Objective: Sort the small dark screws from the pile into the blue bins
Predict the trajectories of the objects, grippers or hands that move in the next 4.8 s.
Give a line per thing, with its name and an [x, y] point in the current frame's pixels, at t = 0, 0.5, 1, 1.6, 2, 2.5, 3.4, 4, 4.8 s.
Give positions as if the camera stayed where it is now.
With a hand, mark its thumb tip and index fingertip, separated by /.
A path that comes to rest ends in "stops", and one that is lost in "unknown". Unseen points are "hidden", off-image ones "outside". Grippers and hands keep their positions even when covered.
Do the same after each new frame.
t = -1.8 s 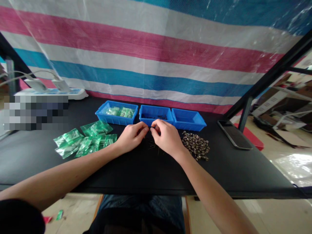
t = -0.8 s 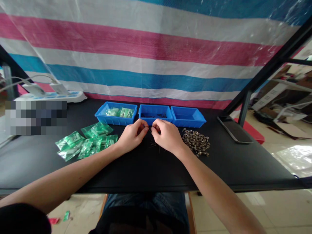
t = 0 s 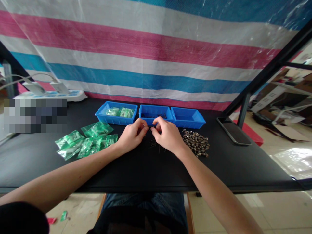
right hand: [153, 128]/[153, 125] [154, 126]/[153, 125] [154, 126]/[152, 125] [153, 127]/[151, 124] [153, 126]/[149, 124] [153, 126]/[151, 124] [154, 126]/[153, 126] [155, 127]/[152, 128] [161, 121]/[161, 124]

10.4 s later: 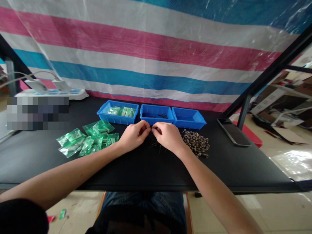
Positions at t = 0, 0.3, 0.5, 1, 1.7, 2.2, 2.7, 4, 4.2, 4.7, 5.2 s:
right hand: [154, 129]/[152, 130] [153, 129]/[152, 131] [152, 129]/[152, 132] [152, 127]/[154, 133] [151, 128]/[153, 133] [151, 129]/[152, 133] [151, 129]/[152, 133] [150, 129]/[152, 133] [157, 131]/[155, 130] [221, 125]/[226, 123] [218, 122]/[227, 122]

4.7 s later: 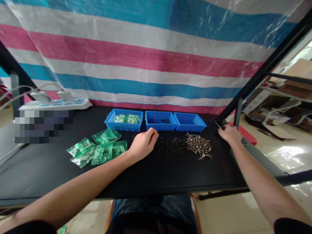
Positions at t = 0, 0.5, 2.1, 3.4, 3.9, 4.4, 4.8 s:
small dark screw: hidden hidden [162, 132] [173, 129] [174, 129] hidden hidden
left hand: [157, 134]/[157, 137] [158, 135]/[158, 137] [160, 127]/[159, 131] unknown
right hand: [220, 127]/[224, 124] [217, 124]/[225, 124] [163, 135]/[161, 134] [175, 129]/[175, 135] [177, 129]/[171, 130] [169, 112]/[168, 105] [170, 127]/[166, 128]

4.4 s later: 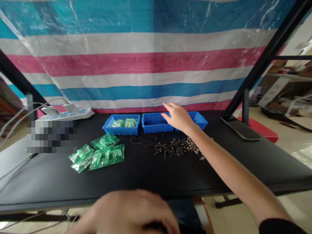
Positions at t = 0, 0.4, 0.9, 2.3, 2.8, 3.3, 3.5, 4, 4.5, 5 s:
small dark screw: hidden hidden hidden [161, 133] [157, 134] [158, 133] [158, 133] [156, 134] [155, 135] [154, 136]
right hand: [164, 113]/[163, 106] [166, 129]/[162, 130] [160, 137]/[156, 136] [161, 132]/[159, 133] [159, 134]/[158, 135] [159, 133]/[158, 134] [159, 131]/[159, 134] [157, 133]/[157, 136] [156, 135]/[156, 137] [156, 136]/[155, 138]

